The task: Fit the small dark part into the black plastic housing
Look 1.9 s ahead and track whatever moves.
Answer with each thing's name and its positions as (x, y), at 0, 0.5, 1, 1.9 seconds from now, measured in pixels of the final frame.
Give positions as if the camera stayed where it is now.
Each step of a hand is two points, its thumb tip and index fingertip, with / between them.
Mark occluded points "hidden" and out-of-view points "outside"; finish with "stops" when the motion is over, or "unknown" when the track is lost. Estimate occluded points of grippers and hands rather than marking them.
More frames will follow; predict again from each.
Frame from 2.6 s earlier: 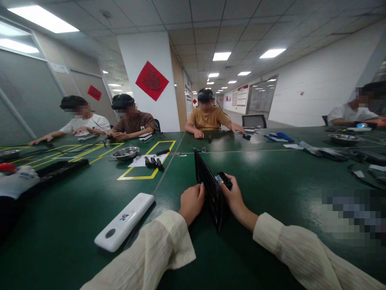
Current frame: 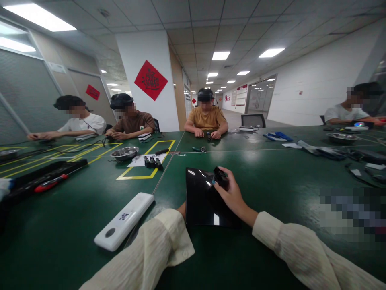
right hand: (216, 184)/(219, 169) (216, 184)/(218, 168) (214, 185)/(217, 169) (190, 243)/(179, 228)

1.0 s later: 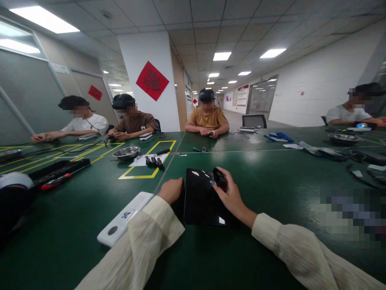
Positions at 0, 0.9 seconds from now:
right hand: (214, 185)/(217, 169) (190, 241)/(180, 227)

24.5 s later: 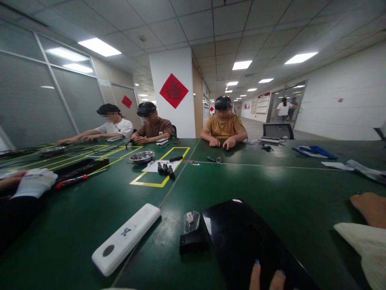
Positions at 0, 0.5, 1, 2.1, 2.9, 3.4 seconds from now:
small dark plastic part: (193, 241) (193, 241) (193, 241) (193, 241) (196, 236) (203, 223)

